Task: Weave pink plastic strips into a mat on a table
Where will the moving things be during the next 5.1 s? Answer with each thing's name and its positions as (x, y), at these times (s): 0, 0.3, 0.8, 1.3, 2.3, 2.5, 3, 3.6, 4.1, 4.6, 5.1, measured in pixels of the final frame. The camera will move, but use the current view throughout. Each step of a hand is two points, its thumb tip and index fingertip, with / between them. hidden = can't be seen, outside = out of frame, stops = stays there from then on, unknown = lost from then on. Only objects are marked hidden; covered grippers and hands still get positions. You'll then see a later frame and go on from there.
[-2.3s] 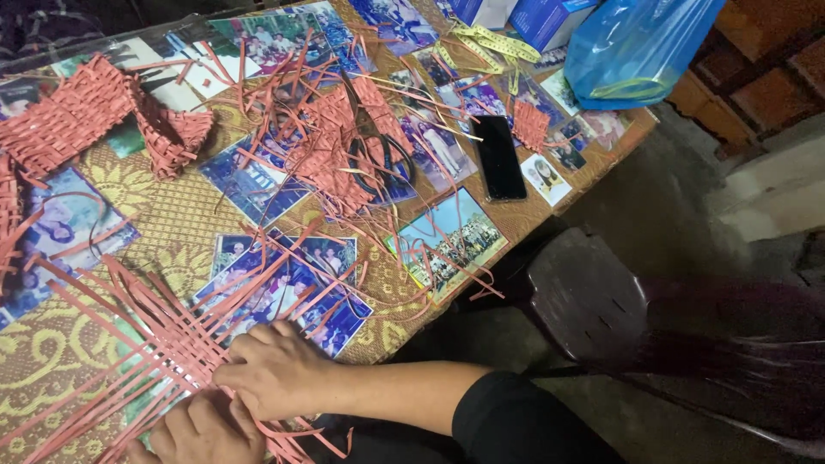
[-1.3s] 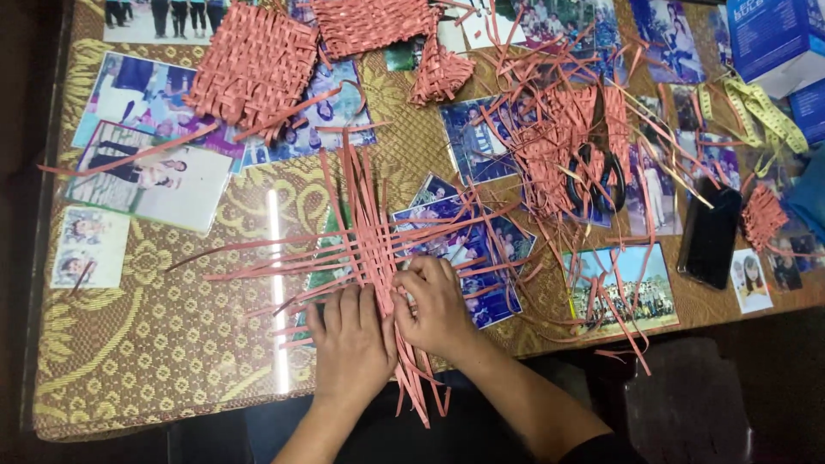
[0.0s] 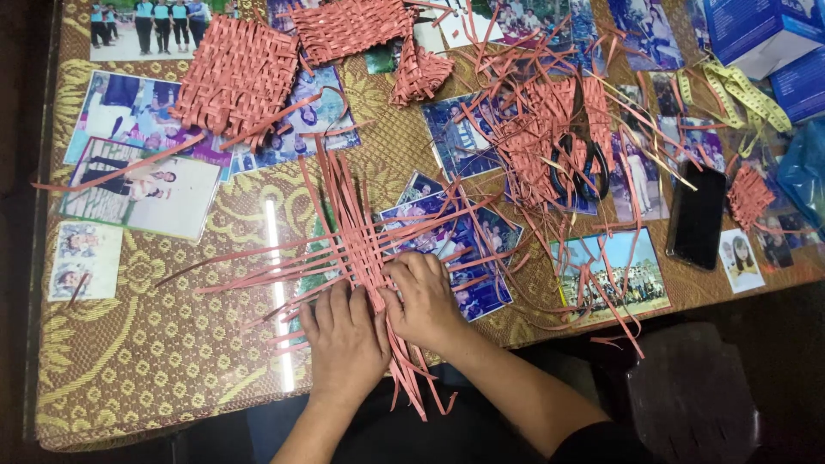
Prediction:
left hand: (380, 314)/(360, 290) (381, 314)/(363, 291) (381, 315)/(363, 294) (377, 302)/(351, 272) (378, 297)/(353, 277) (379, 295)/(358, 286) (374, 286)/(355, 284) (371, 306)/(342, 266) (369, 303)/(344, 267) (371, 302)/(347, 266) (368, 289)/(341, 254)
right hand: (383, 289)/(385, 273) (382, 289)/(386, 275) (382, 291)/(375, 264) (379, 280)/(379, 265) (376, 280)/(382, 259) (379, 271)/(382, 263) (378, 266)/(386, 264) (368, 277)/(376, 260) (363, 278)/(369, 261) (363, 276)/(364, 254) (366, 264)/(366, 256)

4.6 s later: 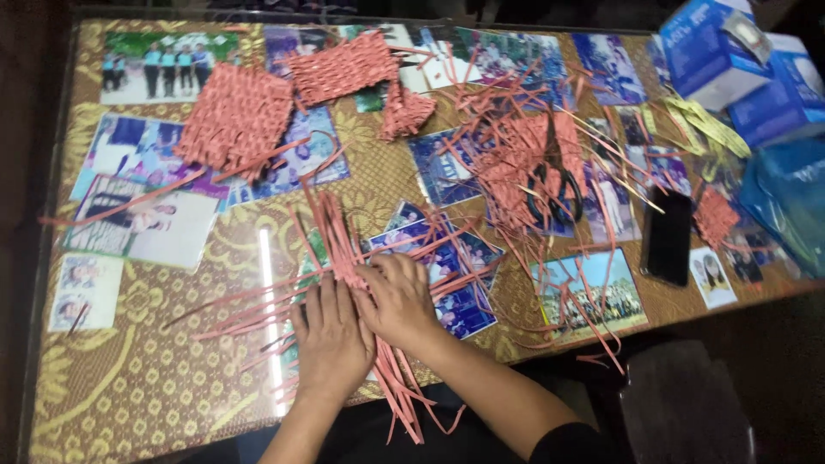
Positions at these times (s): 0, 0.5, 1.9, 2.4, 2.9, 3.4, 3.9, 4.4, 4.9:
partly woven pink mat with long loose ends: (351, 277) (350, 268) (353, 272) (351, 277) (351, 270) (358, 278) (352, 328) (324, 332) (336, 329)
left hand: (365, 315)/(342, 281) (362, 302)/(336, 271) (358, 291)/(337, 258) (358, 294)/(329, 258) (359, 293)/(334, 263) (361, 287)/(336, 265) (342, 340)/(308, 319) (326, 395)/(320, 368) (317, 354)/(297, 323)
right hand: (357, 290)/(358, 270) (360, 279)/(360, 272) (364, 272)/(359, 255) (357, 270)/(352, 250) (360, 266)/(359, 253) (368, 261)/(363, 253) (369, 348)/(376, 305) (368, 326)/(331, 290) (344, 317)/(329, 278)

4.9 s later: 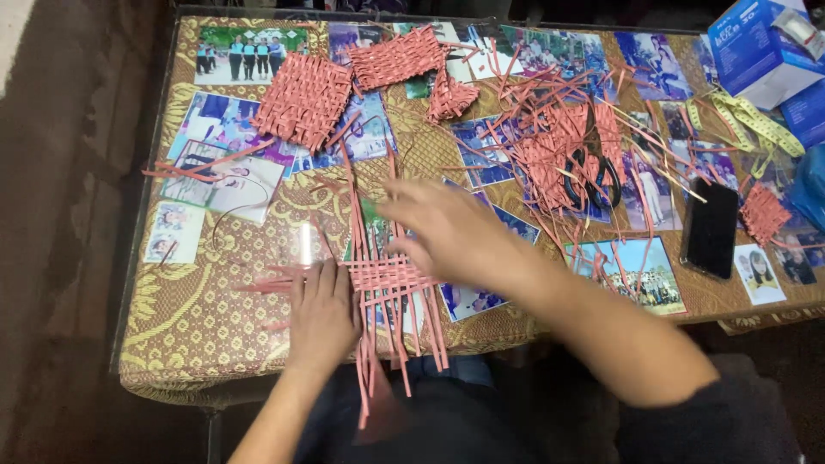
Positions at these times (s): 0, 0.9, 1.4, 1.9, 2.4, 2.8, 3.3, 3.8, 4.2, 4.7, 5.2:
partly woven pink mat with long loose ends: (376, 276) (388, 268) (388, 261) (419, 257) (415, 264) (405, 258) (409, 257) (409, 255) (401, 256) (402, 258) (407, 254)
left hand: (359, 295)/(343, 268) (384, 282)/(374, 258) (376, 273)/(372, 249) (422, 261)/(420, 238) (423, 275)/(428, 242) (416, 256)/(419, 239) (426, 259)/(432, 239) (428, 251)/(439, 235) (415, 255)/(425, 241) (416, 251)/(418, 243) (421, 251)/(441, 235)
right hand: (387, 247)/(376, 216) (393, 269)/(396, 256) (390, 253)/(393, 248) (562, 239)/(563, 236) (443, 283)/(448, 264) (428, 288)/(436, 267) (431, 291)/(440, 268) (427, 289)/(436, 272) (425, 290)/(435, 269) (426, 292)/(432, 272) (429, 291)/(444, 260)

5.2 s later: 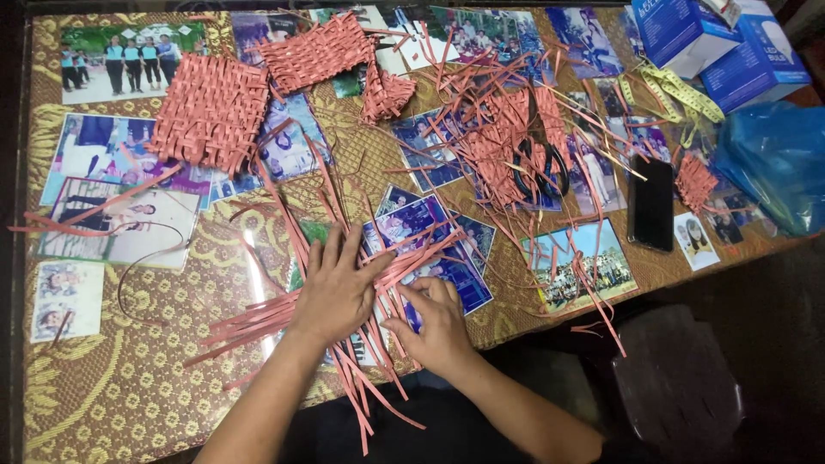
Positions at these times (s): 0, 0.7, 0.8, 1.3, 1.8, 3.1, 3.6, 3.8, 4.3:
single pink plastic strip: hidden hidden hidden hidden hidden hidden (600, 196) (593, 206) (702, 171)
left hand: (370, 283)/(390, 260) (374, 274)/(380, 262) (376, 275)/(380, 263) (323, 286)/(323, 269) (358, 301)/(335, 272) (372, 302)/(366, 262) stops
right hand: (385, 323)/(398, 286) (386, 321)/(391, 292) (387, 320)/(392, 291) (392, 326)/(397, 296) (359, 294)/(365, 262) (376, 288)/(373, 270) (602, 196)/(599, 194) (594, 207)/(591, 208) (712, 159)/(708, 160)

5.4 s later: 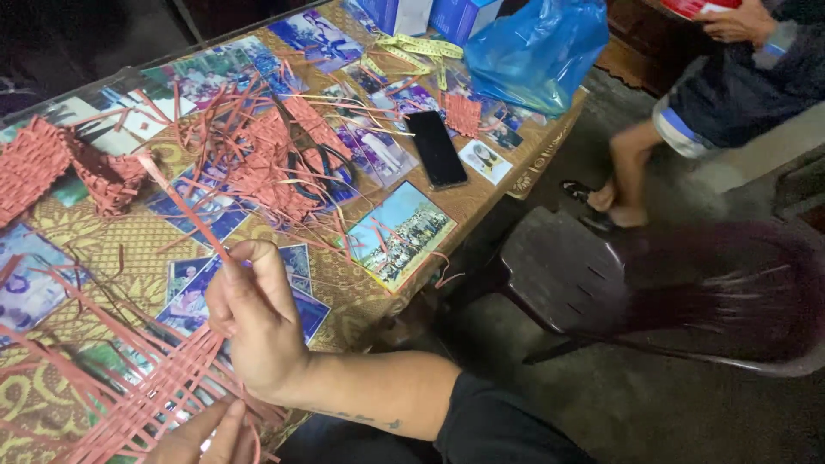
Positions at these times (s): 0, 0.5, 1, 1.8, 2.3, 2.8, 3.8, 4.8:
partly woven pink mat with long loose ends: (174, 374) (174, 374) (174, 374) (174, 374) (174, 374) (168, 389) stops
single pink plastic strip: (232, 264) (190, 352) (175, 372) outside (60, 373) (197, 321) (185, 329) (187, 333)
left hand: (242, 414)/(241, 408) (150, 433)/(143, 424) (77, 463)/(99, 424) outside/(51, 429) (80, 400)/(63, 366) (174, 374)/(149, 357) stops
right hand: (231, 269)/(231, 269) (193, 329)/(161, 343) (172, 368)/(143, 381) (169, 420)/(148, 372) (157, 344)/(126, 355) (196, 320)/(200, 316) (191, 325)/(189, 330) (189, 327)/(195, 335)

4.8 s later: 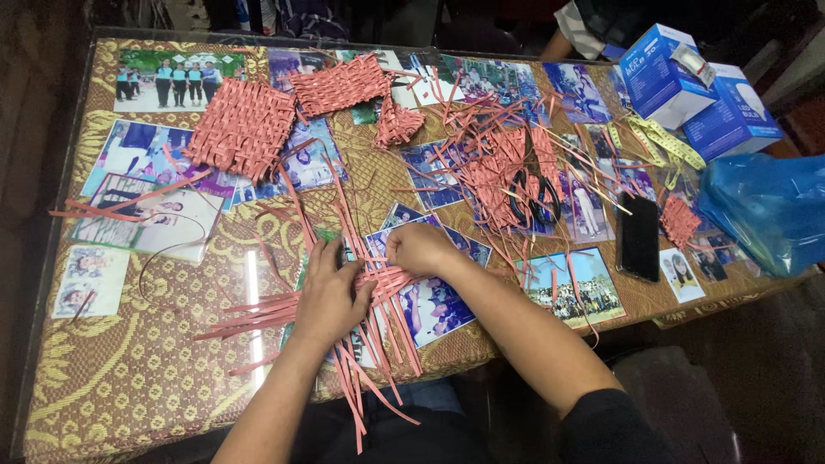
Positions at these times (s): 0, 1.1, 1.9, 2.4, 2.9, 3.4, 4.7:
single pink plastic strip: (387, 260) (381, 257) (376, 258) (370, 255) (367, 258) (371, 257) (348, 261)
left hand: (375, 284)/(363, 263) (375, 283)/(363, 263) (359, 265)/(353, 238) (347, 267)/(353, 257) (352, 272)/(353, 259) (342, 267)/(337, 269) (336, 254)/(325, 256)
right hand: (392, 257)/(390, 265) (388, 257)/(386, 261) (382, 258)/(382, 262) (380, 254)/(380, 257) (369, 259)/(368, 257) (384, 257)/(380, 257) (347, 270)/(344, 266)

